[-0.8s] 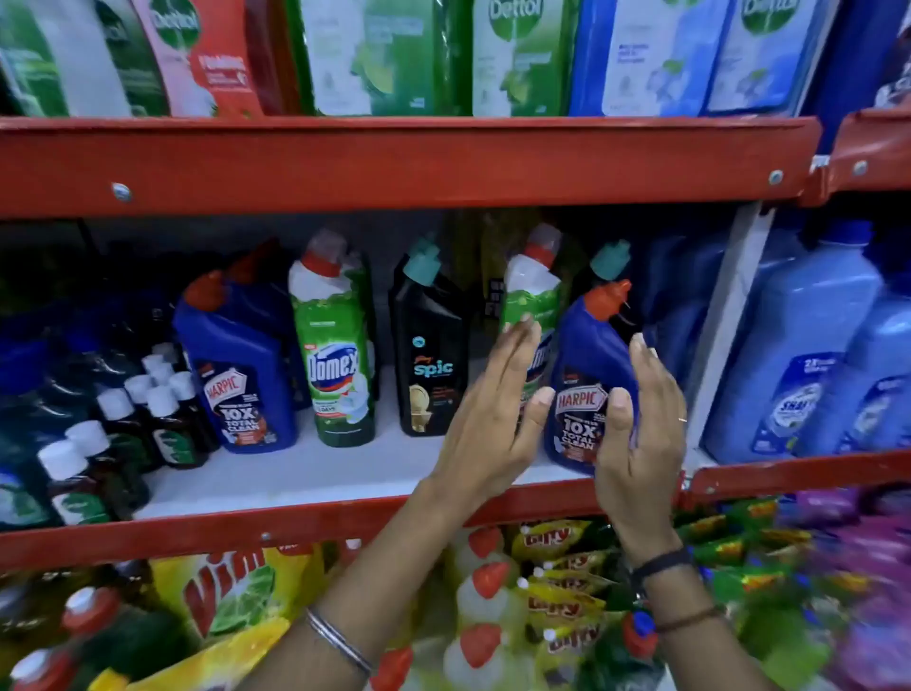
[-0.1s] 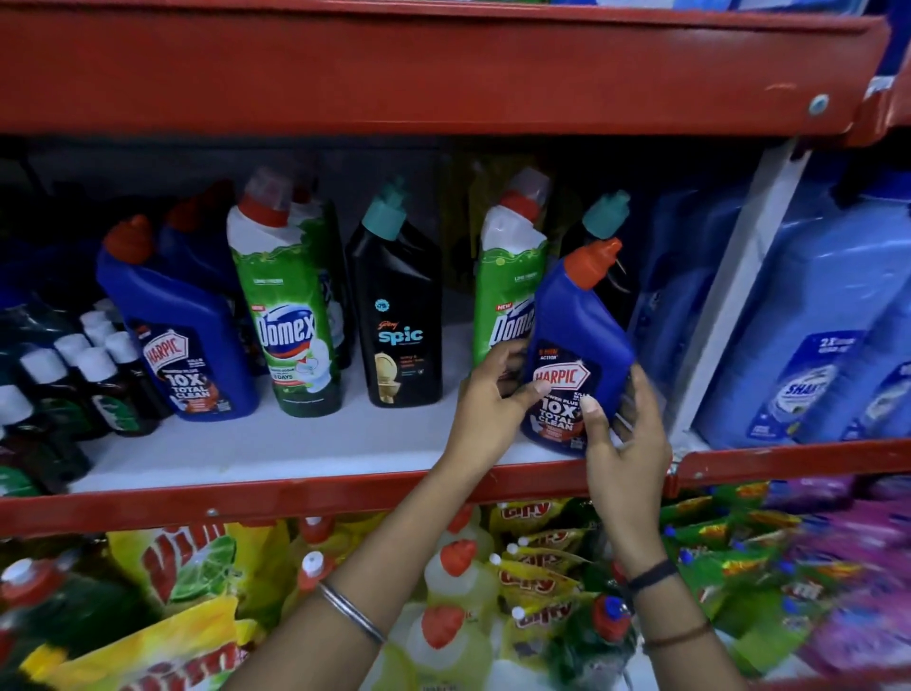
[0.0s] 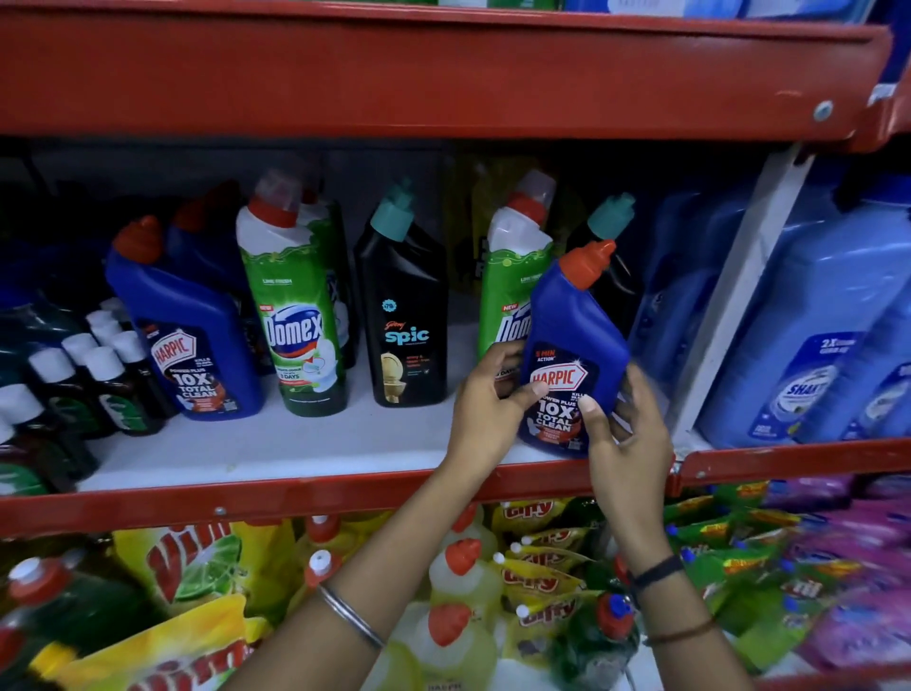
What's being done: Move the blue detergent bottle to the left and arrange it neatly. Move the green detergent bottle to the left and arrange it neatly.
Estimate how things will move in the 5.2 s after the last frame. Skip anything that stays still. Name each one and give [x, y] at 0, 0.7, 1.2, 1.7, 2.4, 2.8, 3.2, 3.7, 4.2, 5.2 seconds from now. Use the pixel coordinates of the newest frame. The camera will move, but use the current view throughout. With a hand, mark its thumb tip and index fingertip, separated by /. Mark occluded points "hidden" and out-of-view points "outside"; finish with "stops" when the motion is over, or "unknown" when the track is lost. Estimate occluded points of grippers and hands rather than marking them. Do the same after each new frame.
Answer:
blue Harpic bottle with orange cap: [572, 355] [288, 352] [154, 366] [143, 370] stops
green and white Domex bottle: [514, 289] [514, 289] [514, 289] [514, 289] [514, 289] [515, 303] [498, 309] [330, 323] [269, 336] [267, 340]
left hand: [541, 387]/[533, 348] [266, 389]/[243, 349] [129, 406]/[107, 361] [126, 413]/[81, 361] [480, 364]/[463, 312] [491, 369]/[473, 301] [475, 371]/[447, 291] [316, 389]/[274, 318] [262, 400]/[215, 326] [538, 330]/[518, 300]
right hand: [584, 398]/[617, 355] [313, 402]/[339, 349] [185, 410]/[221, 354] [177, 416]/[201, 369] [532, 340]/[551, 312] [517, 351]/[542, 307] [503, 356]/[525, 313] [342, 378]/[365, 334] [280, 386]/[301, 342] [580, 356]/[636, 314]

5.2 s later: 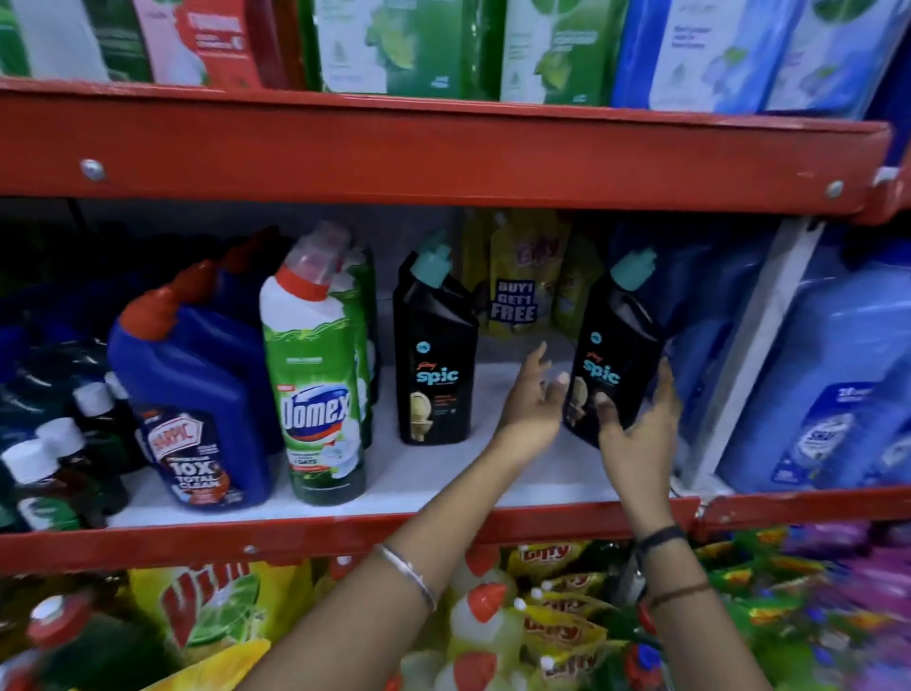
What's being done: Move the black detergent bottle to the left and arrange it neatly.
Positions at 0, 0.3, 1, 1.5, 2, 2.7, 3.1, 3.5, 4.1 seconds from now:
green and white Domex bottle: [313, 382] [313, 382] [313, 382] [313, 382] [313, 382] [313, 382] [310, 379] [304, 384] [289, 386]
black Spic bottle with teal cap: [615, 356] [614, 354] [511, 361] [441, 382] stops
left hand: [565, 372]/[543, 342] [585, 389]/[575, 362] [480, 413]/[470, 374] [421, 432]/[397, 379] [409, 425]/[388, 370] [293, 448]/[312, 392] [245, 444]/[267, 381] [221, 448]/[259, 384] [45, 448]/[107, 383]
right hand: [605, 398]/[659, 359] [614, 398]/[658, 356] [519, 414]/[546, 370] [455, 430]/[472, 386] [521, 418]/[481, 391] [449, 462]/[432, 409] [336, 445]/[329, 404] [330, 454]/[339, 412] [197, 450]/[241, 402]

